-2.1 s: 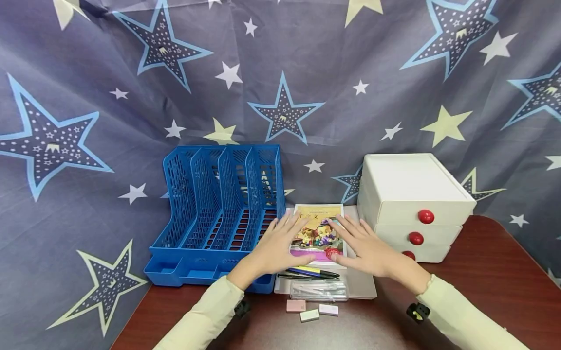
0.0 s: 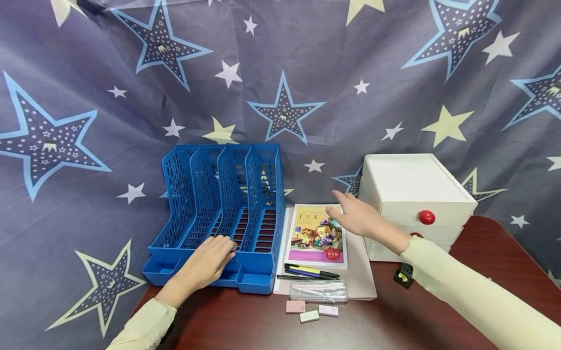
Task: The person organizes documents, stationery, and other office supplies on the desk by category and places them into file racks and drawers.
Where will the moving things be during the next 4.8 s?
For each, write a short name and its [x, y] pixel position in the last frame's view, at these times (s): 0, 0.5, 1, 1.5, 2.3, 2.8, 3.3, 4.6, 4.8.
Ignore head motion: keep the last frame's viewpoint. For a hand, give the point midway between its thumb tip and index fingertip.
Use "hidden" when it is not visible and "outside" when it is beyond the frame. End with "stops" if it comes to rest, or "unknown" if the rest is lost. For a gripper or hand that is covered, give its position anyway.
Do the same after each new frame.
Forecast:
right hand: [323, 197] [329, 208] [334, 222] [331, 230] [327, 231] stops

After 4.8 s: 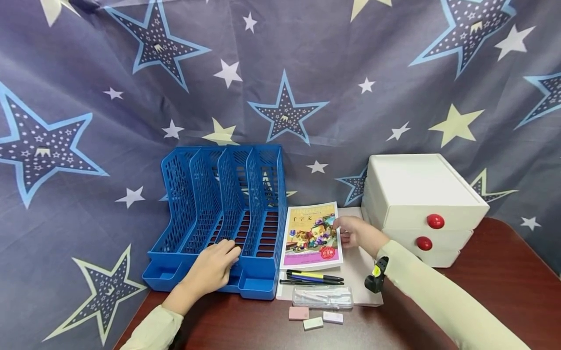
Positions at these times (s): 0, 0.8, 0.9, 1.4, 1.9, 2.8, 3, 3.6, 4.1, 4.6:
illustrated children's book: [311, 234] [310, 232] [309, 231] [310, 231] [310, 231] [315, 220] [316, 216] [313, 210] [306, 209] [307, 195]
right hand: [330, 231] [320, 226] [320, 225] [323, 225] [323, 225] [332, 215] [335, 212] [336, 210] [330, 208] [331, 195]

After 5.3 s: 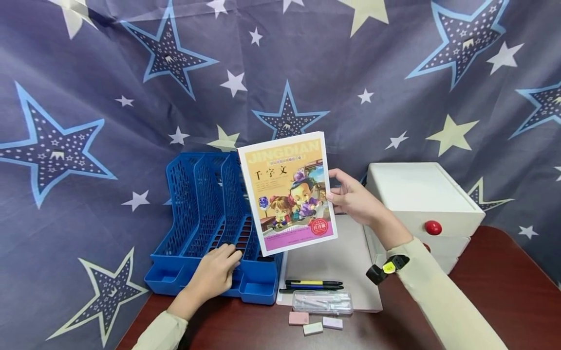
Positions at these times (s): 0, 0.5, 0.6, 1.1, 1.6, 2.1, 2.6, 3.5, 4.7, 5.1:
illustrated children's book: [288, 193] [279, 169] [277, 165] [281, 156] [281, 163] [273, 175] [270, 183] [266, 192] [261, 208] [257, 208]
right hand: [316, 184] [307, 165] [306, 162] [308, 156] [300, 162] [290, 175] [281, 183] [267, 202] [257, 224] [253, 234]

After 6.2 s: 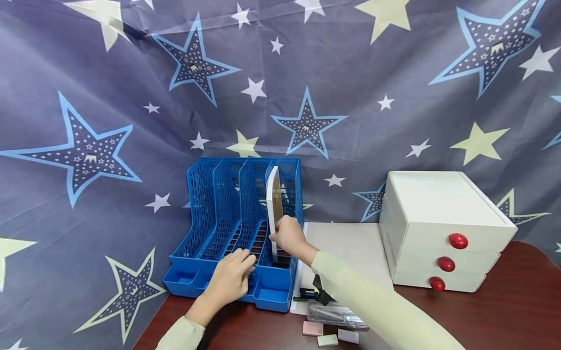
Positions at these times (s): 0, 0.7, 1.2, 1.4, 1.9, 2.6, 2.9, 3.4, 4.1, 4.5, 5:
pale pink folder: [345, 253] [345, 253] [345, 253] [345, 253] [345, 253] [345, 253] [345, 253] [353, 265] [346, 262] [346, 259] [348, 256]
right hand: [268, 236] [264, 234] [282, 224] [305, 217] [344, 230] [383, 283] [389, 289] [383, 285] [376, 281] [371, 279] [371, 270]

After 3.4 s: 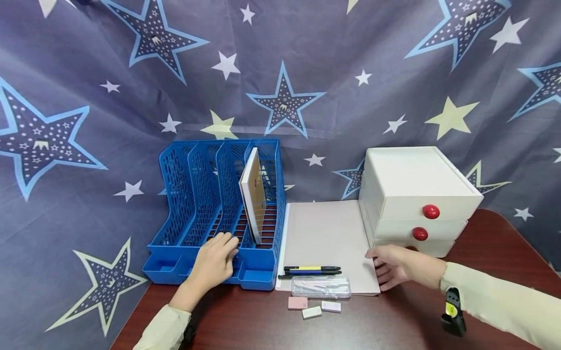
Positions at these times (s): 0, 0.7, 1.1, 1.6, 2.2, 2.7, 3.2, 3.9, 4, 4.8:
pale pink folder: [327, 245] [322, 243] [320, 240] [322, 237] [325, 232] [326, 219] [325, 215] [323, 200] [323, 200] [328, 208]
right hand: [362, 261] [355, 257] [351, 255] [351, 247] [353, 238] [356, 229] [356, 219] [352, 203] [352, 203] [356, 216]

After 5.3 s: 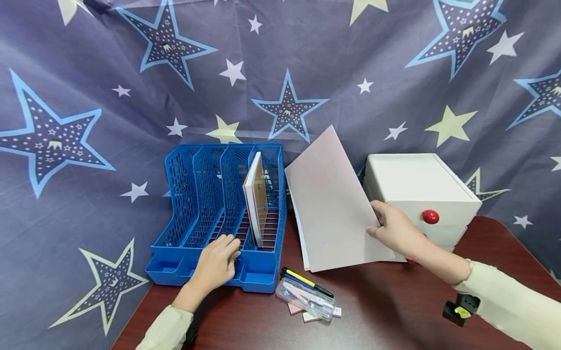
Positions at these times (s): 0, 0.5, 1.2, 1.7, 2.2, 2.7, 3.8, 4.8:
pale pink folder: [335, 203] [336, 188] [336, 137] [324, 113] [307, 106] [278, 101] [241, 122] [233, 137]
right hand: [357, 219] [362, 206] [372, 179] [354, 166] [331, 158] [299, 145] [258, 166] [248, 183]

